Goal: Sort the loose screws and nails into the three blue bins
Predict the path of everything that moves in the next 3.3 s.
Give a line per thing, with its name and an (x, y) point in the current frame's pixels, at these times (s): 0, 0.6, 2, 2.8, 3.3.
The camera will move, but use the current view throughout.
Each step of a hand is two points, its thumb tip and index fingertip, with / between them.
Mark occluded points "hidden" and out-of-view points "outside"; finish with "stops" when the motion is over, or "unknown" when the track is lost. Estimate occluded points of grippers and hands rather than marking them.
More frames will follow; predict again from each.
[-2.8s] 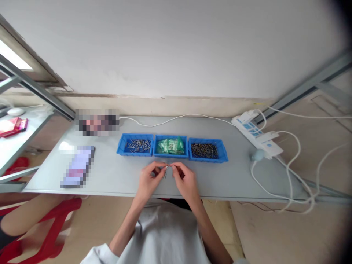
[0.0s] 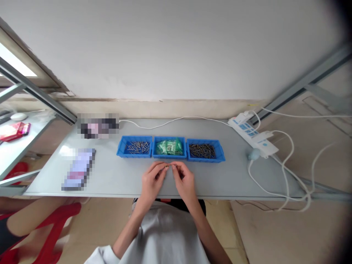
small silver screw: hidden hidden (152, 162) (162, 166) (162, 166)
left hand: (166, 168)/(170, 166) (166, 169)/(169, 168) (153, 162)/(155, 163) (162, 168)/(164, 168) (160, 168)/(160, 166)
right hand: (174, 167)/(171, 167) (173, 171)/(170, 169) (165, 166)/(165, 167) (174, 167)/(169, 167) (172, 166)/(169, 166)

